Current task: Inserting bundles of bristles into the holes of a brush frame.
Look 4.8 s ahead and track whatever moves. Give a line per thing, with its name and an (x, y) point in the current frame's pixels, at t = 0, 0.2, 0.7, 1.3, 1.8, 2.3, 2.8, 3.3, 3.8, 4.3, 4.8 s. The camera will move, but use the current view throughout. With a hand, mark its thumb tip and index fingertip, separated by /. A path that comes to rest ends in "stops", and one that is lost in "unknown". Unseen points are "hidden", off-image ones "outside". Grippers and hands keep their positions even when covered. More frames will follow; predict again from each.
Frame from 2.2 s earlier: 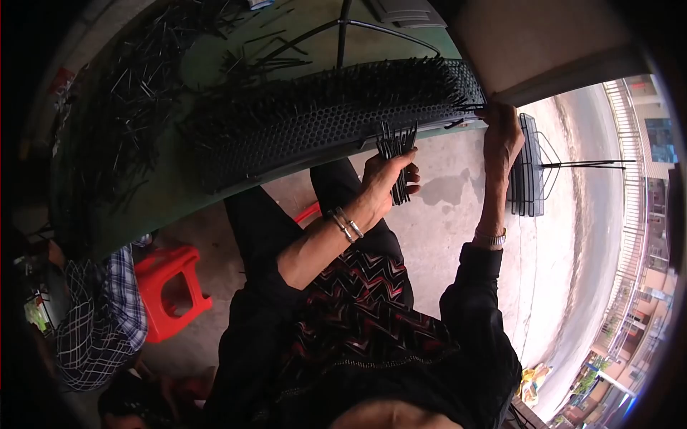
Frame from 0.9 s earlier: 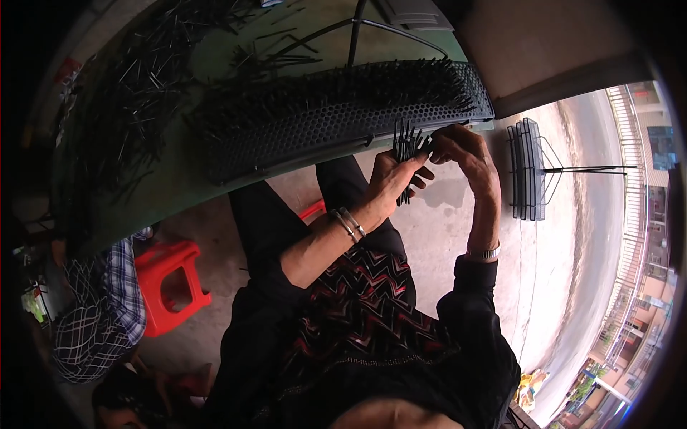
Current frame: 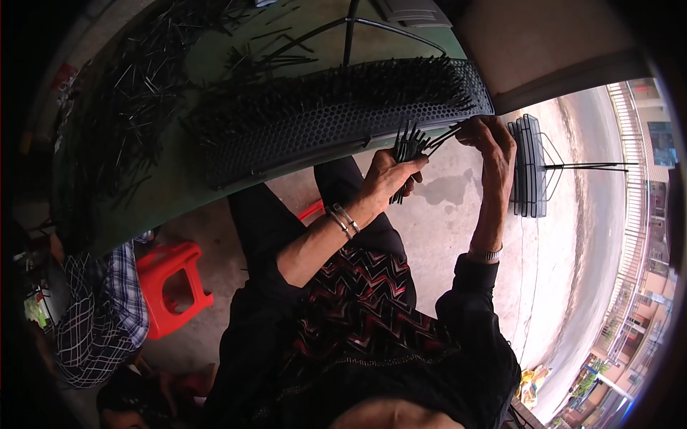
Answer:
small tuft of black bristles: (444, 137) (478, 113) (468, 106) (474, 104) hidden hidden hidden hidden hidden hidden hidden
small tuft of black bristles: hidden hidden hidden hidden hidden (434, 157) (472, 113) (469, 99) hidden hidden hidden
left hand: (427, 161)/(422, 167) (420, 154)/(417, 160) (417, 152)/(418, 158) (425, 154)/(424, 164) (428, 158)/(429, 165) (422, 145)/(424, 154) (412, 147)/(416, 151) (420, 150)/(420, 159) (420, 149)/(424, 157) (425, 161)/(429, 166) (411, 142)/(416, 146)
right hand: (479, 120)/(472, 123) (503, 109)/(498, 107) (480, 104)/(480, 102) (484, 104)/(484, 99) (472, 105)/(485, 99) (449, 139)/(444, 142) (489, 107)/(488, 106) (476, 100)/(474, 95) (467, 101)/(467, 91) (431, 147)/(428, 147) (484, 117)/(481, 113)

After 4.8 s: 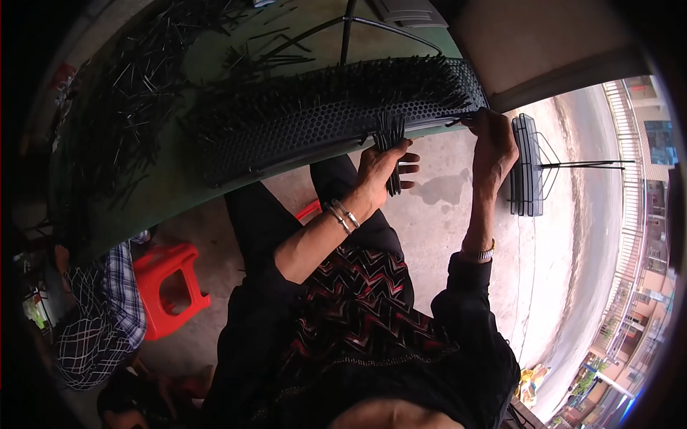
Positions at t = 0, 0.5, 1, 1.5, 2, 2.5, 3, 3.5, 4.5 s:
small tuft of black bristles: (459, 117) (461, 108) (456, 98) hidden hidden hidden hidden hidden hidden
small tuft of black bristles: hidden hidden hidden hidden hidden (446, 121) (454, 106) (454, 98) hidden
left hand: (407, 140)/(413, 145) (406, 147)/(410, 151) (409, 148)/(416, 156) (413, 150)/(421, 158) (416, 153)/(423, 159) (408, 140)/(411, 146) (400, 147)/(407, 154) (408, 151)/(414, 160) (411, 153)/(419, 155)
right hand: (480, 114)/(477, 110) (481, 109)/(477, 104) (464, 103)/(464, 98) (458, 101)/(461, 86) (428, 135)/(419, 134) (464, 117)/(460, 114) (475, 104)/(472, 101) (458, 98)/(459, 93) (428, 146)/(425, 148)

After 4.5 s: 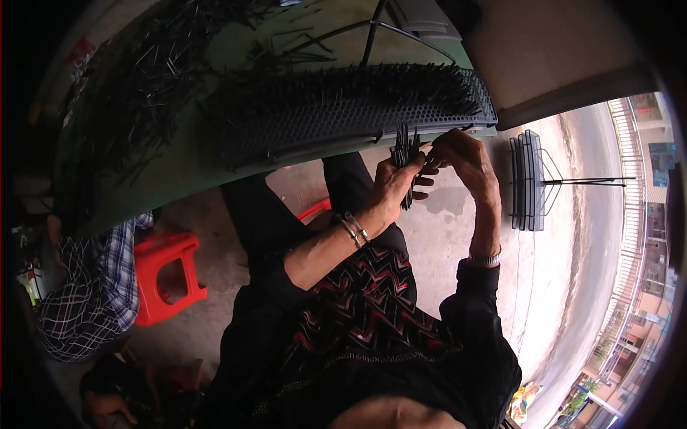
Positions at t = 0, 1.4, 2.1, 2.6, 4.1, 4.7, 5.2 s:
small tuft of black bristles: hidden hidden hidden (441, 143) (455, 98) hidden hidden
left hand: (424, 152)/(430, 155) (418, 146)/(422, 153) (427, 156)/(431, 160) (423, 142)/(427, 149) (430, 150)/(439, 165) (434, 153)/(444, 169) (436, 158)/(444, 172)
right hand: (440, 146)/(437, 148) (462, 101)/(462, 92) (437, 137)/(432, 133) (469, 130)/(464, 126) (458, 100)/(458, 91) (456, 101)/(452, 88) (440, 139)/(433, 138)

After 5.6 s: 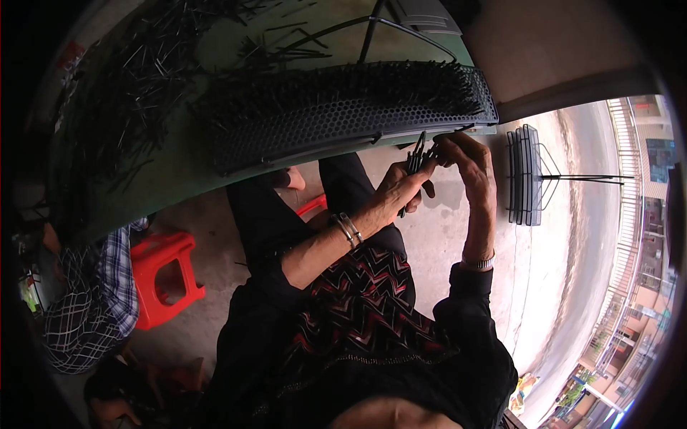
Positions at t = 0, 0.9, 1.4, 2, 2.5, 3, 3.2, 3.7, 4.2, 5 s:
small tuft of black bristles: (432, 152) (461, 111) (455, 102) hidden hidden hidden hidden hidden hidden hidden
small tuft of black bristles: hidden hidden hidden hidden (428, 145) (428, 159) (431, 161) (457, 113) (457, 108) hidden
left hand: (435, 161)/(432, 178) (421, 148)/(428, 153) (421, 149)/(430, 156) (420, 147)/(432, 154) (425, 155)/(433, 168) (427, 168)/(433, 181) (428, 167)/(434, 179) (421, 149)/(426, 154) (417, 147)/(423, 151) (416, 151)/(425, 160)
right hand: (448, 141)/(439, 143) (478, 108)/(474, 104) (457, 103)/(455, 95) (453, 114)/(458, 102) (439, 140)/(431, 143) (441, 143)/(433, 146) (445, 145)/(435, 147) (479, 111)/(473, 108) (473, 104)/(468, 100) (447, 104)/(444, 93)

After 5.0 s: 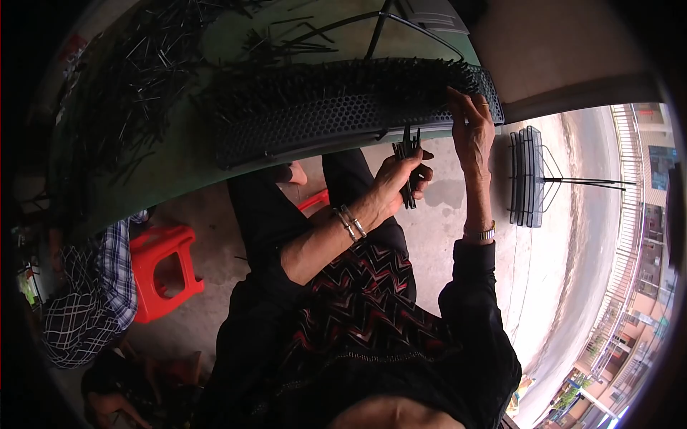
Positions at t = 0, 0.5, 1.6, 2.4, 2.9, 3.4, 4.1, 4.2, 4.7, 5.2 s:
small tuft of black bristles: hidden hidden hidden hidden hidden hidden hidden hidden (476, 125) (471, 104)
left hand: (421, 150)/(430, 159) (424, 149)/(433, 158) (430, 157)/(436, 160) (426, 145)/(431, 149) (420, 150)/(429, 156) (426, 147)/(434, 155) (427, 148)/(434, 158) (427, 149)/(435, 159) (428, 149)/(435, 155) (434, 157)/(440, 165)
right hand: (454, 103)/(451, 92) (458, 102)/(459, 89) (441, 141)/(434, 135) (495, 110)/(491, 104) (473, 107)/(468, 98) (465, 108)/(463, 99) (459, 111)/(461, 103) (464, 115)/(468, 104) (496, 119)/(496, 116) (469, 109)/(470, 107)

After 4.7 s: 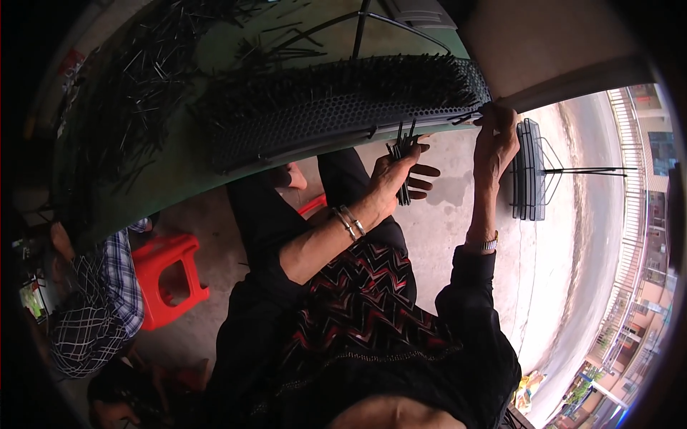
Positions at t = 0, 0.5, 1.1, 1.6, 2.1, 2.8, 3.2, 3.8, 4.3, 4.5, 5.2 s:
bundle of black bristles: (403, 162) (406, 166) (398, 161) (391, 160) (392, 159) (397, 161) (400, 174) (391, 162) (387, 159) stops
small tuft of black bristles: (466, 117) (460, 96) hidden hidden hidden hidden hidden hidden hidden hidden hidden
small tuft of black bristles: hidden hidden (424, 153) (446, 109) (447, 98) hidden hidden hidden hidden hidden hidden
small tuft of black bristles: hidden hidden hidden hidden hidden hidden (407, 140) (437, 116) (439, 103) (441, 97) hidden
left hand: (419, 144)/(428, 150) (426, 152)/(433, 159) (415, 139)/(425, 153) (399, 134)/(410, 143) (406, 138)/(416, 154) (413, 139)/(429, 159) (422, 154)/(435, 182) (409, 150)/(418, 163) (398, 138)/(409, 144) (393, 141)/(403, 147) (393, 141)/(405, 147)
right hand: (486, 109)/(486, 106) (459, 101)/(460, 99) (442, 135)/(439, 137) (463, 100)/(462, 98) (456, 98)/(454, 97) (432, 108)/(433, 93) (426, 138)/(418, 139) (464, 107)/(457, 106) (454, 98)/(453, 95) (451, 93)/(450, 91) (429, 93)/(428, 83)

